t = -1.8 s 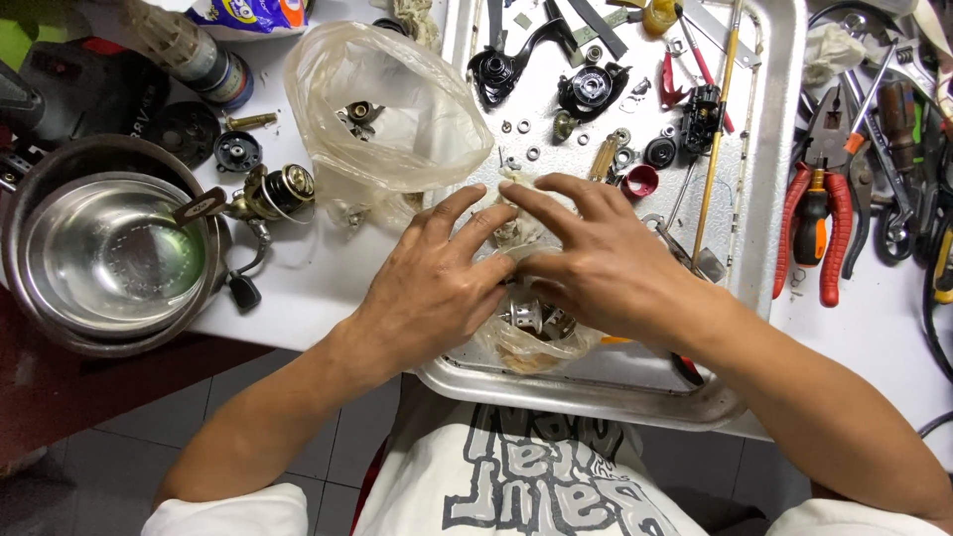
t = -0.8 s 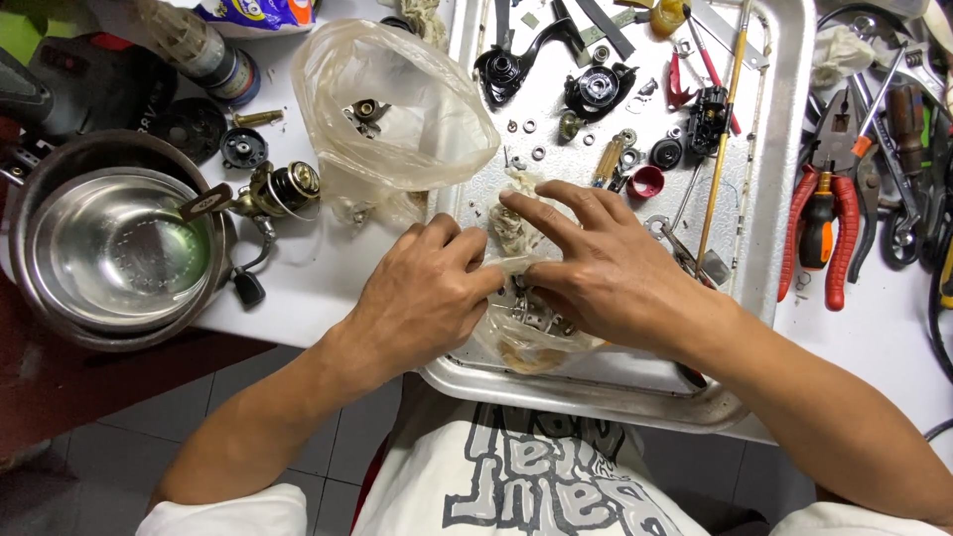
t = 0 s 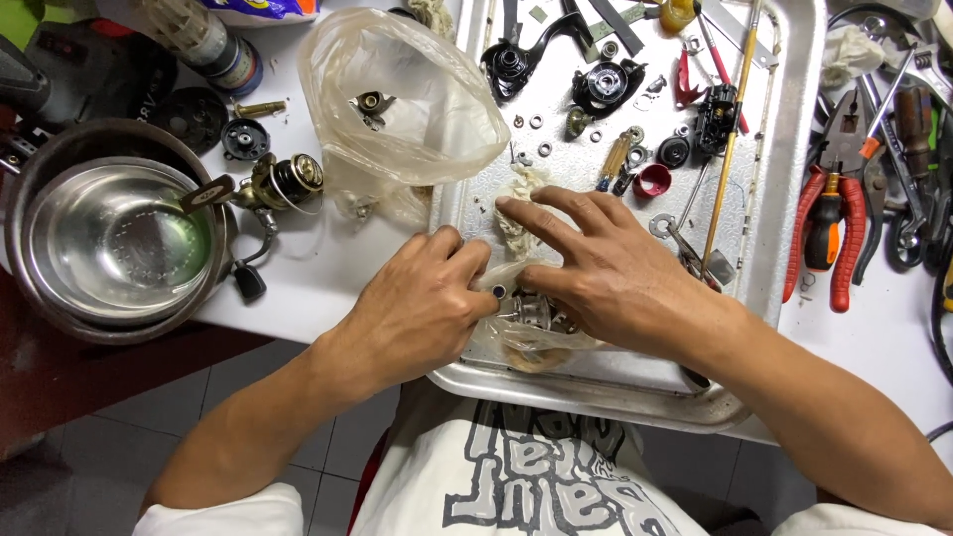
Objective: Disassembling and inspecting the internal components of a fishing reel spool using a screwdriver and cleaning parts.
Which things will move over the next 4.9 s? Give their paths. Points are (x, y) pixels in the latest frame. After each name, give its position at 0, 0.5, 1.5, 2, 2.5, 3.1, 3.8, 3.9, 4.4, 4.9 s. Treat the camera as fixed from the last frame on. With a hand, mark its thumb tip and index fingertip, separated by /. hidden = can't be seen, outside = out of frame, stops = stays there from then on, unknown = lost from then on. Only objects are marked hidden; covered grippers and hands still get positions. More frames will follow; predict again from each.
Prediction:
small clear plastic bag of silver metal parts: (536, 317) (533, 319) (551, 326) (339, 218) (229, 14) (295, 85) stops
large yellowish plastic bag of reel gears and parts: (398, 109) (398, 109) (398, 109) (398, 109) (398, 109) (410, 135) (371, 206) (360, 210) (372, 208) (377, 224)
small dark metal bushing: (497, 292) (455, 242) stops
left hand: (474, 298)/(476, 310) (471, 287)/(478, 290) (519, 361)/(505, 331) (268, 184)/(273, 97) (128, 29)/(95, 8) (328, 157)/(371, 135) (347, 304)/(369, 276) (361, 302)/(374, 248) (372, 308)/(341, 287) (366, 304)/(350, 251)
right hand: (543, 296)/(522, 281) (567, 307)/(524, 281) (599, 359)/(593, 345) (276, 241)/(324, 246) outside (448, 113)/(452, 119) (356, 292)/(332, 269) (356, 293)/(326, 249) (408, 254)/(370, 177) (386, 232)/(411, 233)

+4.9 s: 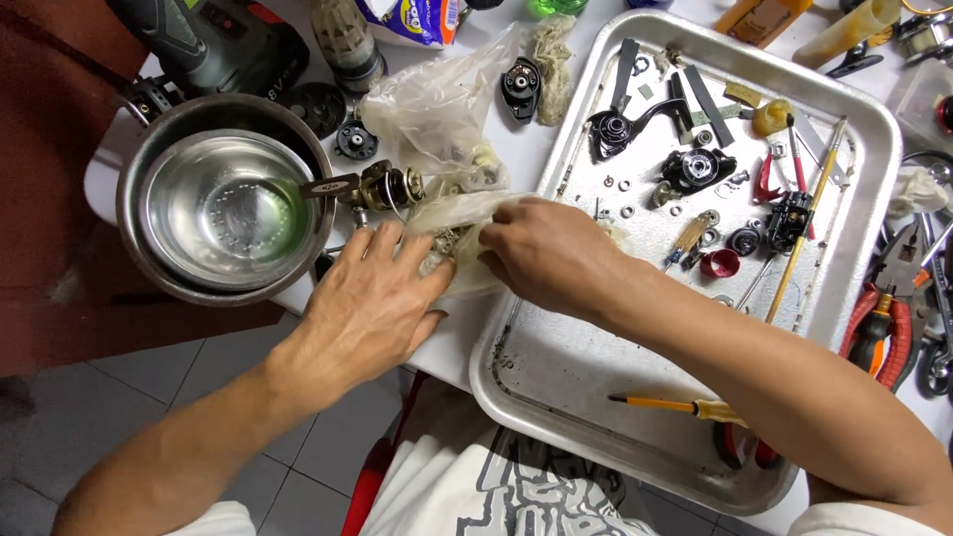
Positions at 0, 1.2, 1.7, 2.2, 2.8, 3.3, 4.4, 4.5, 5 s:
large yellowish plastic bag of reel gears and parts: (462, 243) (476, 218) (519, 194) (666, 353) (611, 356) (610, 356) (616, 342) (615, 340) (610, 336)
left hand: (438, 316)/(438, 264) (451, 268)/(451, 271) (494, 229)/(477, 216) (651, 361)/(654, 362) (589, 425)/(572, 379) (597, 440)/(565, 353) (599, 361)/(622, 315) (595, 367)/(620, 312) (591, 355)/(600, 319)
right hand: (477, 253)/(497, 259) (510, 212)/(498, 196) (573, 202)/(571, 139) (704, 418)/(693, 362) (633, 390)/(626, 351) (624, 364)/(660, 355) (623, 373)/(652, 337) (616, 373)/(647, 333) (620, 369)/(619, 320)

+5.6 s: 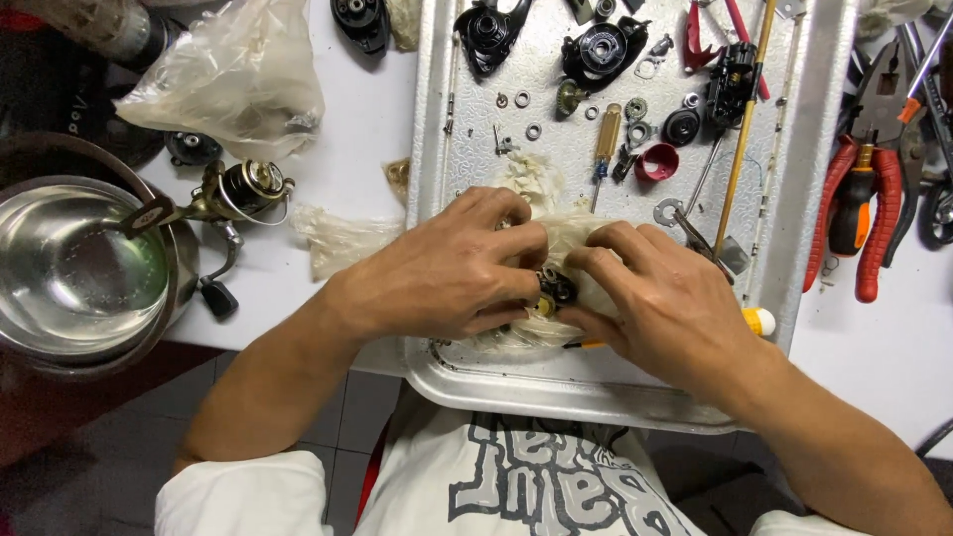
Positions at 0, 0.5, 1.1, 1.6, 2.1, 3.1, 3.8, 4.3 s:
large yellowish plastic bag of reel gears and parts: (546, 286) (543, 290) (553, 289) (550, 295) (541, 300) (522, 336) (513, 336) (508, 337)
left hand: (531, 320)/(520, 299) (525, 359)/(490, 330) (546, 314)/(537, 300) (505, 359)/(520, 336) (505, 367)/(533, 333) (475, 369)/(456, 380) (474, 369)/(477, 367) (454, 395)/(455, 375)
right hand: (557, 310)/(579, 261) (556, 314)/(559, 239) (575, 289)/(574, 261) (578, 294)/(584, 277) (558, 321)/(572, 300) (545, 416)/(563, 396) (520, 361)/(528, 339) (534, 353)/(548, 339)

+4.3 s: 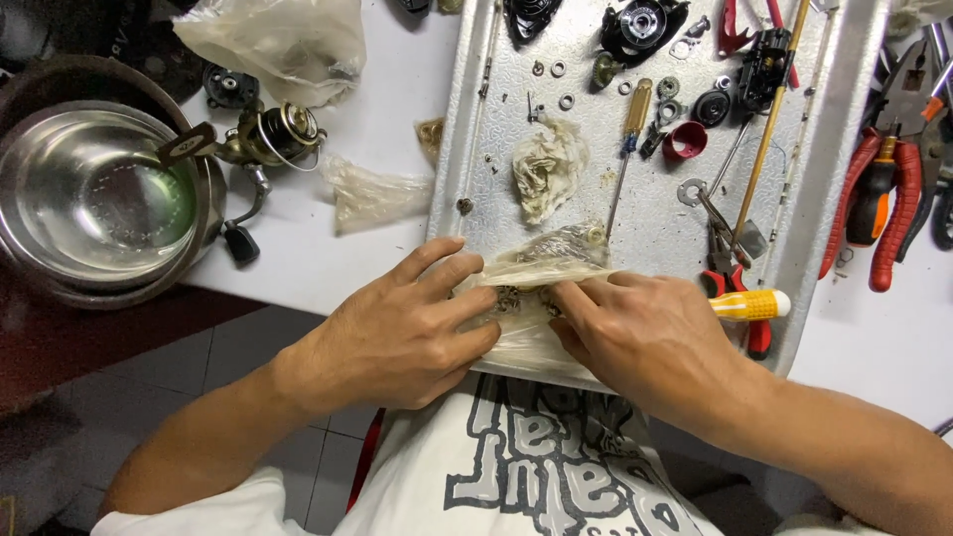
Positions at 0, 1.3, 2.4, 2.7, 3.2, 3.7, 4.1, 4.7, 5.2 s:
large yellowish plastic bag of reel gears and parts: (533, 298) (543, 263) (565, 265) (569, 265) (565, 266) (558, 274) (580, 278) (581, 275) (548, 272)
left hand: (477, 350)/(480, 330) (520, 354)/(499, 272) (544, 346)/(538, 240) (550, 363)/(564, 257) (537, 360)/(527, 277) (533, 359)/(511, 289) (551, 365)/(562, 268) (551, 367)/(542, 290) (522, 348)/(493, 297)
right hand: (556, 318)/(571, 304) (591, 281)/(545, 238) (595, 313)/(592, 290) (595, 267)/(605, 246) (598, 271)/(594, 244) (575, 299)/(556, 275) (614, 284)/(613, 268) (611, 307)/(599, 269) (578, 275)/(547, 249)

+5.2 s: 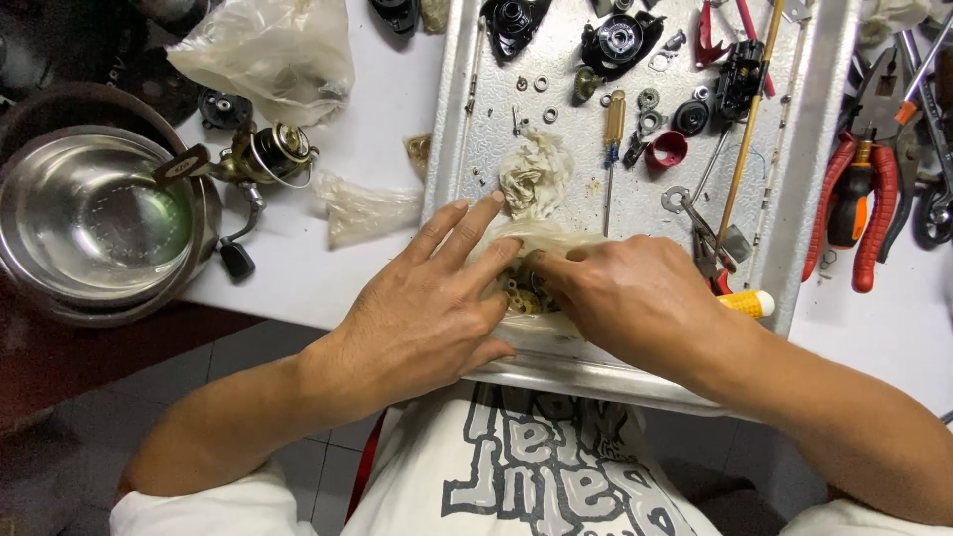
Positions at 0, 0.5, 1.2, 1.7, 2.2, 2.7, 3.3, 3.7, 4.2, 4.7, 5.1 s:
large yellowish plastic bag of reel gears and parts: (536, 280) (534, 277) (537, 279) (551, 276) (557, 289) (561, 294) (546, 290) (545, 290) (557, 290) (548, 291) (582, 296)
left hand: (512, 355)/(483, 305) (513, 354)/(489, 301) (513, 354)/(491, 301) (535, 342)/(535, 283) (523, 381)/(517, 328) (530, 379)/(519, 331) (520, 371)/(517, 309) (518, 370)/(513, 311) (520, 366)/(515, 312) (521, 366)/(513, 314) (561, 387)/(536, 308)
right hand: (565, 282)/(535, 257) (548, 274)/(563, 270) (544, 293)/(541, 277) (552, 306)/(555, 307) (582, 317)/(585, 282) (584, 300)/(583, 287) (553, 282)/(563, 271) (563, 278)/(568, 259) (576, 321)/(567, 310) (553, 286)/(566, 282) (604, 326)/(640, 313)

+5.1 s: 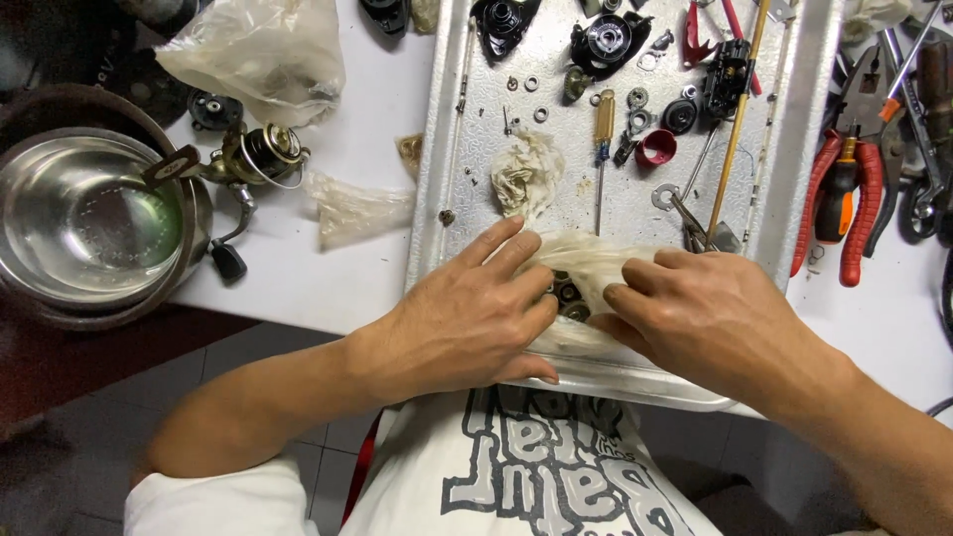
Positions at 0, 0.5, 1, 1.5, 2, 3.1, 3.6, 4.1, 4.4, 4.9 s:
large yellowish plastic bag of reel gears and parts: (573, 293) (582, 289) (578, 290) (590, 289) (598, 281) (591, 277) (595, 268) (591, 269) (593, 264) (588, 260)
left hand: (554, 383)/(528, 305) (559, 388)/(541, 307) (554, 379)/(535, 307) (558, 370)/(533, 306) (562, 358)/(539, 300) (591, 226)/(579, 220) (582, 228)/(610, 202) (569, 230)/(598, 209) (569, 223)/(595, 205) (571, 226)/(613, 181)
right hand: (595, 323)/(630, 309) (598, 331)/(583, 280) (593, 328)/(598, 290) (600, 312)/(642, 299) (605, 293)/(625, 237) (604, 297)/(588, 259) (618, 283)/(606, 232) (609, 295)/(612, 279) (613, 295)/(606, 250) (612, 300)/(605, 247)

